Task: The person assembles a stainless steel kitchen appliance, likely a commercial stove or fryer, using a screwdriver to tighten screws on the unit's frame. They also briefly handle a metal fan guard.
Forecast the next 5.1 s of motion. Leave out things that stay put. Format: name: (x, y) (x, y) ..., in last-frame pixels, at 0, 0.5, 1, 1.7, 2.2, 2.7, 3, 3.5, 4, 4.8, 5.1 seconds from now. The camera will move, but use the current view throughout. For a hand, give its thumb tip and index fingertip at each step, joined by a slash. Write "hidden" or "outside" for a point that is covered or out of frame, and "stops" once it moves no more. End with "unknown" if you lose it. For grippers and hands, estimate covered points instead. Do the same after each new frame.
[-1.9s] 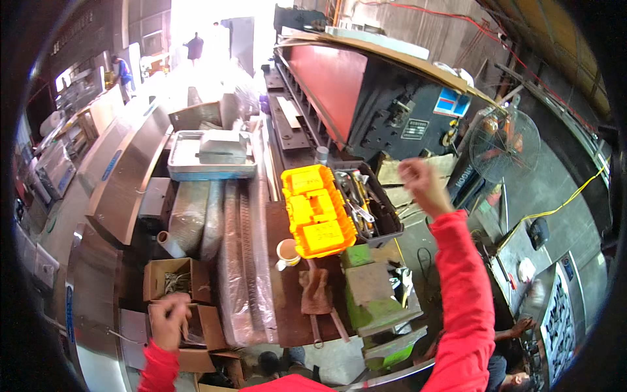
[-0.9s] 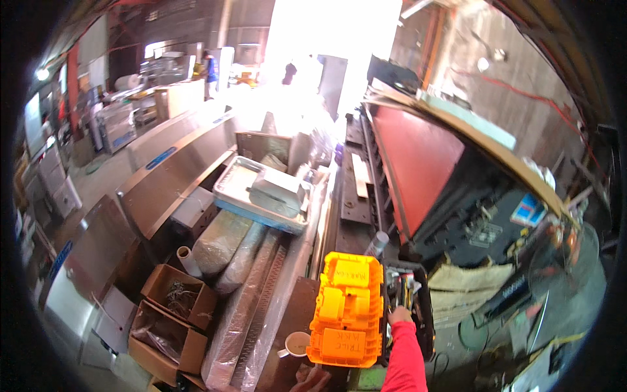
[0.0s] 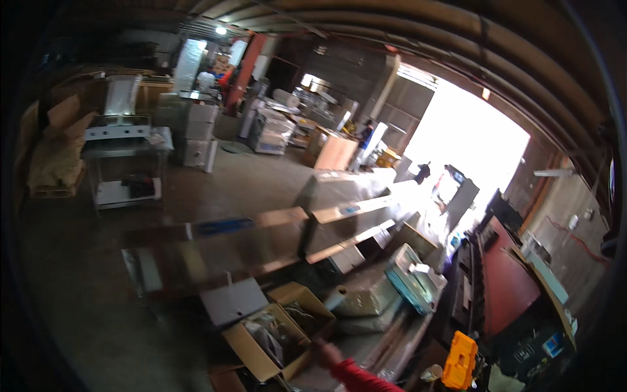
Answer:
yellow and black screwdriver: (378, 378) (134, 338) (123, 205) (150, 170) (189, 139) (217, 130) (224, 123) (211, 107) (170, 105) (141, 103) (140, 108)
black plastic stove foot: hidden (99, 360) (95, 258) (124, 163) (178, 148) (212, 134) (220, 128) (190, 101) (156, 139) (157, 124) (154, 124)
left hand: outside (94, 353)/(97, 354) (69, 245)/(72, 252) (126, 163)/(126, 168) (179, 148)/(181, 151) (214, 135)/(215, 135) (221, 128)/(221, 128) (189, 99)/(189, 99) (157, 138)/(155, 139) (156, 122)/(155, 126) (153, 122)/(152, 126)
right hand: (314, 354)/(313, 347) (148, 355)/(150, 354) (116, 210)/(115, 212) (146, 170)/(148, 171) (185, 138)/(185, 139) (213, 129)/(214, 131) (223, 123)/(222, 124) (211, 107)/(210, 107) (171, 103)/(169, 105) (142, 101)/(134, 101) (141, 105)/(133, 106)

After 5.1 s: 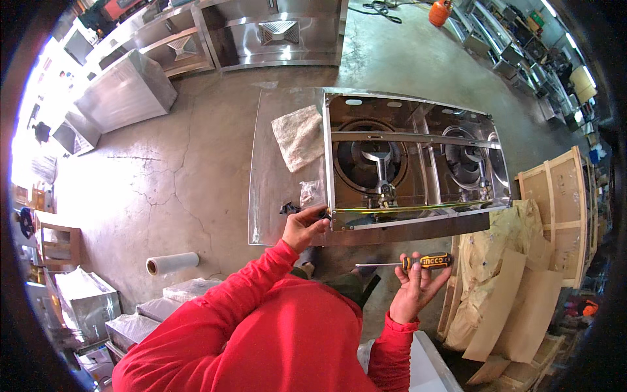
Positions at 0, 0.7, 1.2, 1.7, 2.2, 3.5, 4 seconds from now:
yellow and black screwdriver: (411, 263) (411, 239) (411, 236) (406, 235) (400, 238) (364, 232) (349, 221)
black plastic stove foot: (322, 215) (324, 223) (326, 225) (318, 223) (328, 228) (341, 231) (342, 227)
left hand: (327, 221)/(326, 206) (327, 230)/(321, 213) (326, 235)/(329, 217) (318, 229)/(314, 212) (326, 238)/(330, 218) (344, 240)/(344, 224) (344, 236)/(347, 220)
right hand: (419, 264)/(449, 257) (420, 236)/(441, 227) (417, 236)/(441, 222) (413, 234)/(440, 220) (407, 237)/(433, 224) (359, 239)/(382, 221) (352, 229)/(357, 205)

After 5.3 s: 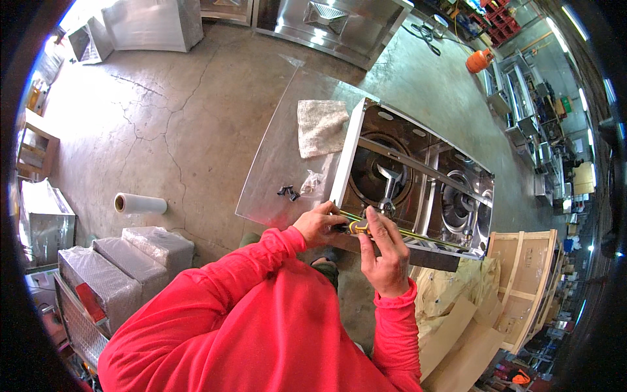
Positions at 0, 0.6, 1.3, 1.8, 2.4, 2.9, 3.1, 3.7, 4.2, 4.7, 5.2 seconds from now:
black plastic stove foot: (339, 227) (338, 228) (339, 228) (338, 228) (350, 233) (355, 228) stops
left hand: (336, 235)/(348, 221) (336, 233)/(347, 219) (340, 237)/(347, 221) (336, 234)/(347, 220) (350, 243)/(353, 226) (355, 238)/(358, 220) stops
right hand: (363, 235)/(369, 208) (357, 236)/(363, 213) (362, 231)/(368, 212) (359, 245)/(364, 223) (373, 244)/(363, 230) (367, 237)/(375, 231) (375, 238)/(368, 224) (375, 232)/(370, 223) (383, 235)/(376, 227) (379, 231)/(370, 224) (378, 234)/(365, 225)

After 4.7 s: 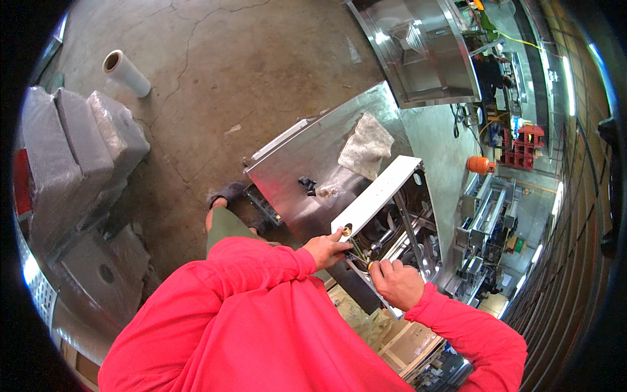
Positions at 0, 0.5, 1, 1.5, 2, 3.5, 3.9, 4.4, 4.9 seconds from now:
left hand: (340, 258)/(353, 248) (340, 257)/(352, 247) (340, 256)/(351, 245) (341, 256)/(352, 246) (341, 258)/(352, 247) (336, 254)/(347, 243) (330, 251)/(343, 241) stops
right hand: (381, 276)/(379, 267) (381, 279)/(377, 267) (378, 280)/(379, 273) (377, 272)/(382, 271) (381, 264)/(386, 267) (374, 265)/(379, 262) stops

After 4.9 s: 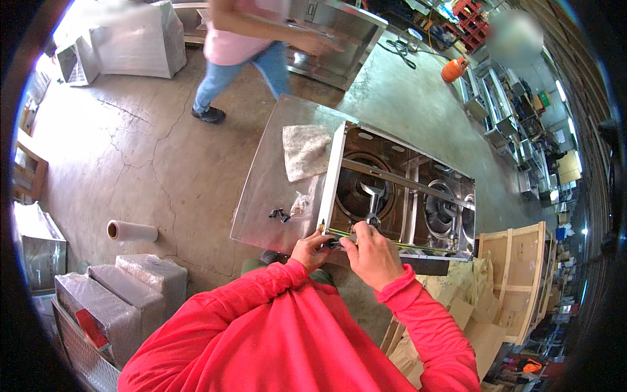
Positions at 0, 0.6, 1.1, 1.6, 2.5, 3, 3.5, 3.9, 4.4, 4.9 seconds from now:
yellow and black screwdriver: (347, 242) (347, 243) (356, 243) (396, 290) (377, 312) (421, 341) (458, 309) (475, 284) (486, 264) (492, 259)
black plastic stove foot: (275, 213) (275, 213) (275, 213) (275, 213) (262, 208) (232, 192) (452, 250) (466, 256) (472, 257) (472, 256)
left hand: (327, 249)/(331, 237) (328, 250)/(332, 237) (327, 249)/(332, 235) (327, 248)/(329, 238) (262, 213)/(259, 207) (235, 187)/(232, 181) (445, 253)/(444, 246) (457, 259)/(460, 253) (465, 262)/(464, 256) (466, 261)/(464, 253)
right hand: (345, 244)/(354, 229) (344, 246)/(353, 228) (358, 240)/(370, 234) (407, 295)/(413, 293) (383, 316)/(388, 313) (425, 344)/(426, 342) (461, 313)/(460, 312) (479, 286)/(477, 285) (490, 264)/(487, 263) (494, 262)/(494, 258)

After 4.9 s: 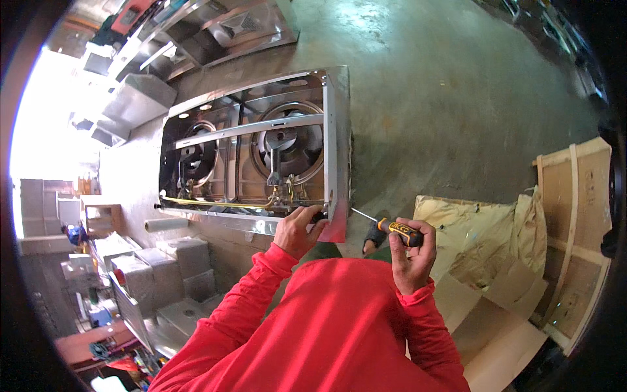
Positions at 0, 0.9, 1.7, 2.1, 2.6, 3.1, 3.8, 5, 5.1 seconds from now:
yellow and black screwdriver: (392, 227) (331, 235) (328, 225) (334, 214) (326, 221) (321, 225) (324, 225) (320, 230) (320, 230)
black plastic stove foot: (318, 217) (310, 222) stops
left hand: (326, 223)/(321, 209) (338, 227)/(335, 211) (339, 227)/(337, 211) (339, 227)/(336, 210) (340, 227)/(337, 209) (339, 227)/(336, 210) (342, 226)/(337, 211) stops
right hand: (394, 235)/(408, 224) (328, 245)/(340, 224) (325, 231)/(336, 209) (335, 214)/(345, 195) (325, 228)/(331, 208) (322, 235)/(324, 214) (326, 235)/(331, 214) (326, 242)/(329, 221) (326, 241)/(329, 221)

